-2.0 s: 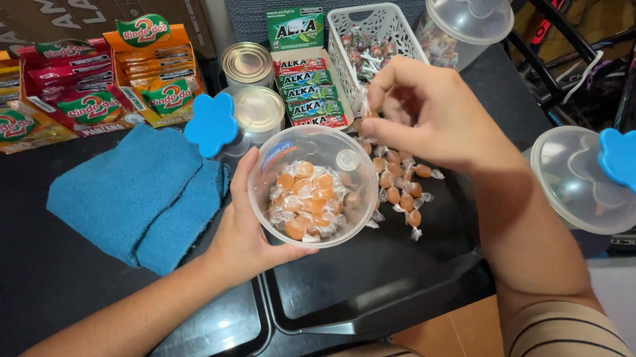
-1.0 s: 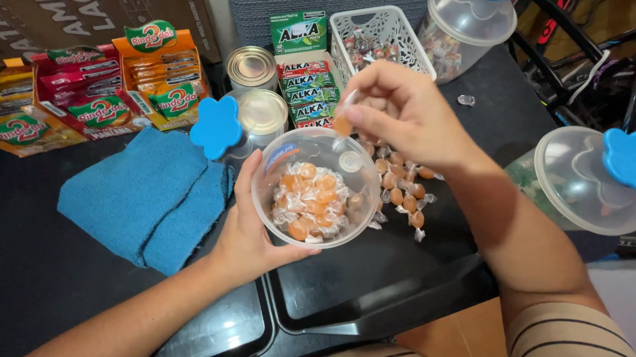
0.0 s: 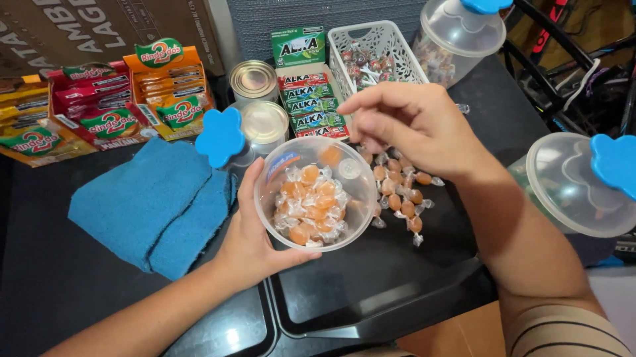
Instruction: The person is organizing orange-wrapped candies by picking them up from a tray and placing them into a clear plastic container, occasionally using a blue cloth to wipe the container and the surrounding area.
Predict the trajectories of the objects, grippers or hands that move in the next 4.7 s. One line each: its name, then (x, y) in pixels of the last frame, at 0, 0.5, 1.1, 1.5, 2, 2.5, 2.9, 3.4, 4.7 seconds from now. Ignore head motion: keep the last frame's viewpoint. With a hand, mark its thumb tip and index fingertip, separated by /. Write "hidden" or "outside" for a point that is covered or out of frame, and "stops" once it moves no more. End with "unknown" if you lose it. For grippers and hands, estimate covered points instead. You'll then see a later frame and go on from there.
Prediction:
right hand: (357, 121)/(344, 111) (349, 203)/(351, 189) (361, 149)/(351, 150) (359, 209)/(362, 197) (357, 143)/(356, 137) (355, 166)/(345, 136) (388, 166)/(352, 171) (361, 131)/(339, 130) (379, 159)/(367, 157)

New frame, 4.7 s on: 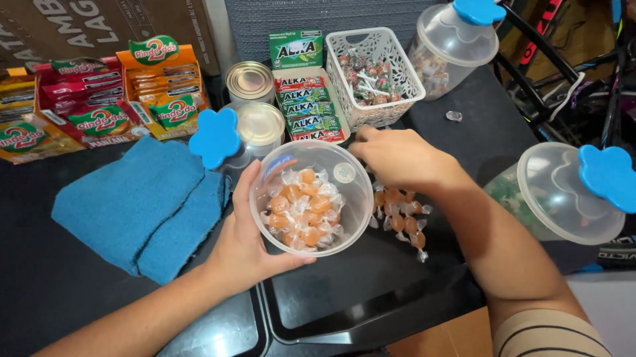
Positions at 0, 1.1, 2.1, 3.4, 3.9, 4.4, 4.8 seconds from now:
right hand: (375, 164)/(363, 162) (352, 203)/(367, 197) (364, 187)/(363, 177) (388, 186)/(368, 171) (392, 170)/(382, 163) (397, 206)/(374, 198) (375, 191)/(386, 188)

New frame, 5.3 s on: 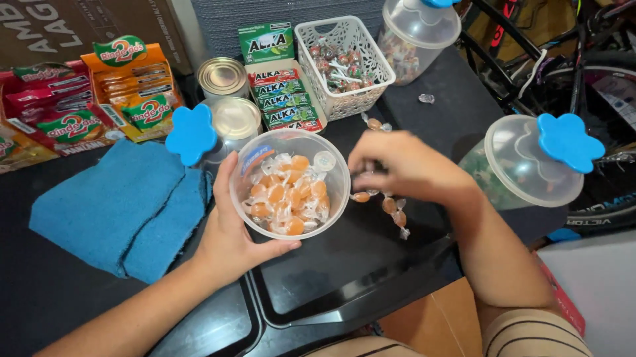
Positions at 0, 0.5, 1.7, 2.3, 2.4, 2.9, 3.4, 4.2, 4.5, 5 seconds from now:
orange wrapped candy: (374, 124) (366, 140) hidden hidden hidden hidden hidden hidden hidden hidden
right hand: (355, 176)/(355, 170) (368, 151)/(371, 141) (358, 155)/(346, 137) (348, 154)/(346, 148) (354, 143)/(353, 134) (359, 183)/(359, 161) (365, 153)/(357, 143) (361, 161)/(366, 159) (369, 144)/(359, 142) (364, 191)/(368, 189)

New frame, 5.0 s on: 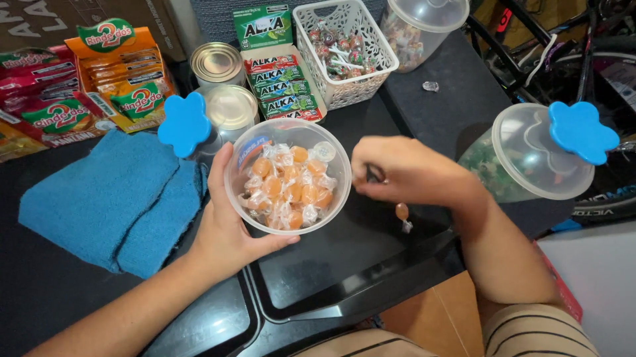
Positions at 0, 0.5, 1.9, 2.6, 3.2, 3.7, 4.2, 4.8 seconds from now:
clear plastic container: (287, 177) (287, 178) (283, 176) (289, 171) (292, 175) (293, 172) (303, 168) (349, 142)
blue cloth: (115, 202) (115, 202) (115, 202) (115, 202) (115, 202) (115, 202) (115, 202) (94, 191)
orange wrapped candy: (401, 211) (401, 211) (401, 211) (401, 211) (401, 211) (393, 197) hidden hidden
orange wrapped candy: (383, 172) (383, 172) (364, 142) hidden hidden hidden hidden hidden
left hand: (296, 239)/(228, 145) (295, 241)/(227, 145) (296, 240)/(227, 144) (292, 234)/(229, 140) (297, 237)/(230, 142) (293, 235)/(229, 140) (289, 222)/(255, 146) (240, 195)/(213, 202)
right hand: (364, 185)/(367, 183) (383, 139)/(372, 127) (364, 154)/(369, 151) (398, 181)/(400, 172) (375, 147)/(363, 120) (401, 205)/(396, 195) (367, 199)/(354, 162) (390, 171)/(385, 172)

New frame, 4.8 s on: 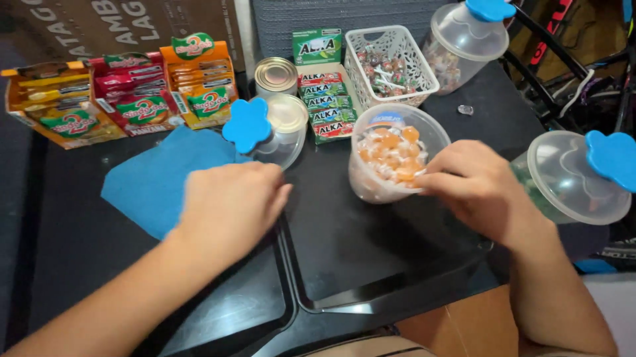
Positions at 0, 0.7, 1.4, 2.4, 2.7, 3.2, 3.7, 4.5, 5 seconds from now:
clear lid with blue flower knob: (265, 131) (265, 131) (225, 132) (283, 209) (283, 205) (245, 195) (249, 191) (252, 161) (244, 122)
blue cloth: (161, 178) (289, 241) (341, 166) (337, 177) (308, 143) (268, 228) (294, 233) (298, 139) (278, 218)
left hand: (285, 194)/(261, 198) (291, 225)/(306, 208) (184, 102)/(223, 92) (277, 270)/(286, 225) (267, 246)/(273, 195) (226, 172)/(246, 160) (211, 188)/(236, 156) (191, 158)/(220, 150) (252, 185)/(255, 140)
right hand: (426, 184)/(421, 185) (297, 238)/(288, 188) (361, 181)/(360, 129) (319, 176)/(273, 184) (287, 203)/(293, 161) (268, 234)/(257, 209) (287, 257)/(271, 166) (300, 172)/(310, 104) (269, 215)/(262, 194)

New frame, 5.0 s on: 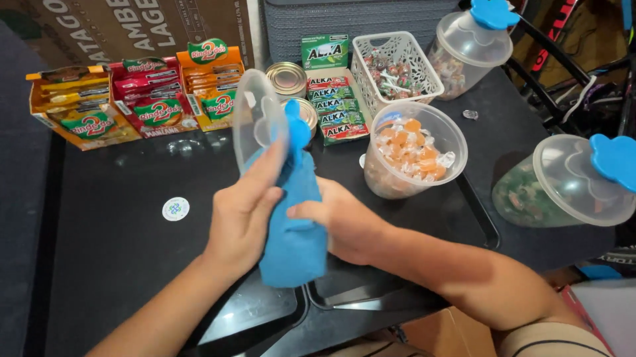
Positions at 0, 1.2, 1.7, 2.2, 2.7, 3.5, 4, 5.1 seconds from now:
clear lid with blue flower knob: (266, 127) (291, 193) (286, 194) (246, 166) (274, 185) (277, 177) (239, 139) (438, 133)
blue cloth: (292, 220) (310, 165) (323, 173) (334, 131) (319, 153) (279, 185) (319, 208) (265, 276)
left hand: (274, 186)/(276, 144) (270, 216)/(294, 185) (243, 189)/(271, 172) (189, 153)/(207, 156) (216, 165)/(216, 140) (247, 163)/(277, 160) (251, 187)/(213, 106) (456, 155)/(442, 86)
right hand: (287, 216)/(279, 196) (301, 249)/(329, 152) (335, 189)/(336, 170) (341, 135)/(353, 103) (318, 166)/(306, 146) (293, 205)/(276, 191) (319, 198)/(288, 181) (277, 291)/(242, 260)

